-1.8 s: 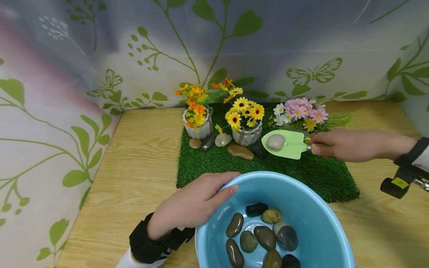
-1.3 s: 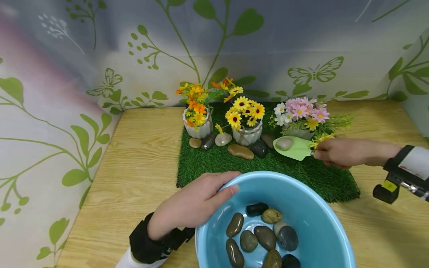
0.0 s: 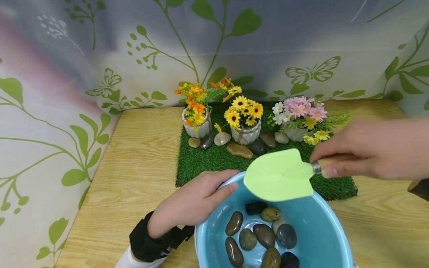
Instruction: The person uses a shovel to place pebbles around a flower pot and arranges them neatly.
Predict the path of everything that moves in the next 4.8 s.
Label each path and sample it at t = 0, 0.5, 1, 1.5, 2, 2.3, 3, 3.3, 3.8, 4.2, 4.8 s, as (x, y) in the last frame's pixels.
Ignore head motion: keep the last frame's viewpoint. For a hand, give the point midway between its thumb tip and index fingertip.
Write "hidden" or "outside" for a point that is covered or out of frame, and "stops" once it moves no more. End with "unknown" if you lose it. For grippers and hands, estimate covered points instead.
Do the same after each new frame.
light green garden shovel: (283, 175) (252, 209) (245, 214) (252, 238) (258, 250) (261, 251) (268, 252) (266, 251) (257, 250) (255, 248) (255, 246)
round brown pebble: (247, 239) (247, 239) (247, 239) (254, 257) (245, 260) (248, 262) (250, 264) (245, 260) (238, 249) (236, 244) (237, 240)
greenish beige oval pebble: hidden hidden hidden hidden hidden hidden hidden hidden (224, 266) (221, 262) (217, 258)
right hand: (314, 172) (270, 200) (264, 210) (261, 216) (261, 228) (262, 228) (275, 232) (280, 234) (277, 236) (284, 235) (287, 231)

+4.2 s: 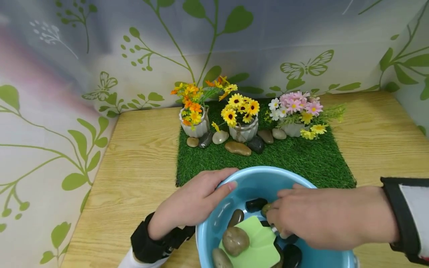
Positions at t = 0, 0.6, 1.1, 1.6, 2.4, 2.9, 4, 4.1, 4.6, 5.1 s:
light green garden shovel: (255, 244) (255, 242) (254, 236) (261, 223) (304, 148) (317, 152) (321, 151) (321, 148) (296, 182) (255, 203)
round brown pebble: (235, 240) (237, 237) (240, 227) (257, 216) (301, 142) (314, 147) (291, 143) stops
greenish beige oval pebble: (222, 259) (218, 255) (212, 240) (271, 219) stops
right hand: (284, 230) (286, 226) (285, 224) (292, 217) (328, 151) (336, 156) (337, 154) (340, 152) (320, 163) (269, 187)

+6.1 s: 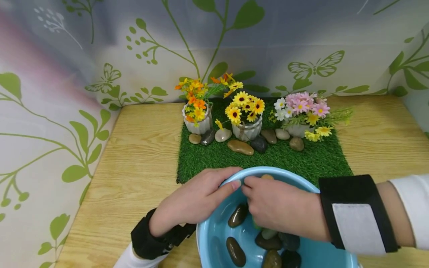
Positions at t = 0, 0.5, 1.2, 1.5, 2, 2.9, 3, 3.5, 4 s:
light green garden shovel: (257, 225) (265, 241) (262, 249) (257, 246) (260, 246) (308, 178) (318, 169) (338, 155) (333, 158)
greenish beige oval pebble: (269, 233) (263, 253) (254, 260) (246, 255) (246, 255) (299, 175) (310, 166) (332, 152) (325, 156)
dark brown flat pebble: (268, 243) (258, 265) outside (232, 264) (229, 264) (277, 178) (289, 167) (315, 150) (310, 155)
right hand: (265, 206) (272, 222) (275, 231) (273, 227) (278, 230) (329, 174) (337, 166) (355, 156) (345, 156)

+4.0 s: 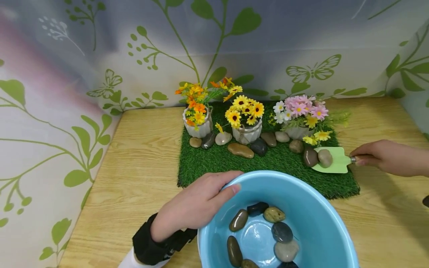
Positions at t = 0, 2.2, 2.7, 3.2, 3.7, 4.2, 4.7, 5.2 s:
light green garden shovel: (333, 160) (277, 200) (278, 217) (280, 233) (282, 249) (277, 258) (259, 253) (264, 247)
greenish beige oval pebble: (324, 158) hidden (316, 146) stops
mottled yellow pebble: (274, 214) (274, 214) (281, 229) (287, 242) (294, 256) outside (266, 265) (272, 262)
slate gray pebble: (282, 232) (282, 232) (286, 238) (289, 242) (289, 265) (269, 267) outside (247, 262)
light gray oval pebble: (286, 250) (286, 250) (286, 250) (286, 254) outside outside outside (227, 264)
right hand: (345, 158) (298, 178) (266, 203) (273, 213) (279, 225) (282, 237) (276, 237) (285, 235)

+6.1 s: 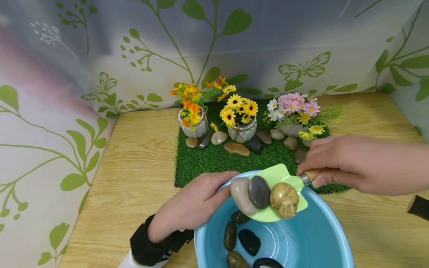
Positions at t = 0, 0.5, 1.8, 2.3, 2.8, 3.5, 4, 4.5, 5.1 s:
light green garden shovel: (276, 192) (286, 149) (290, 149) (300, 159) (313, 142) (276, 186) (248, 196) (241, 203) (239, 232)
mottled yellow pebble: (284, 199) (293, 155) (288, 151) (281, 157) (278, 161) stops
slate gray pebble: (259, 191) (273, 145) (279, 142) (283, 149) stops
light gray oval pebble: (243, 196) (259, 146) (271, 138) (272, 146) stops
right hand: (299, 179) (309, 145) (303, 155) (317, 161) (331, 147) (306, 178) (271, 190) (262, 206) (253, 214)

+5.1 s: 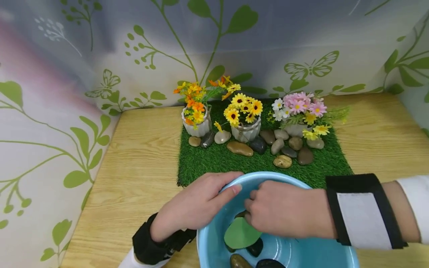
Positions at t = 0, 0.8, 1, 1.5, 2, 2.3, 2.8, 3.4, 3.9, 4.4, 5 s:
light green garden shovel: (242, 233) (247, 208) (245, 210) (249, 227) (263, 246) (262, 247) (257, 256) (259, 263) (265, 262) (262, 257) (267, 243)
blue plastic bucket: (278, 232) (278, 233) (277, 234) (278, 234) (278, 235) (278, 237) (274, 239) (274, 242) (274, 239) stops
glossy black pebble: (255, 247) (255, 247) (255, 247) (252, 257) (261, 265) (260, 266) outside outside outside outside (281, 266)
olive brown oblong pebble: (240, 262) (240, 262) (240, 262) (240, 262) (240, 262) (240, 262) outside hidden hidden hidden outside
right hand: (256, 215) (271, 211) (267, 212) (268, 214) (268, 222) (267, 225) (268, 237) (269, 242) (272, 242) (285, 236) (298, 227)

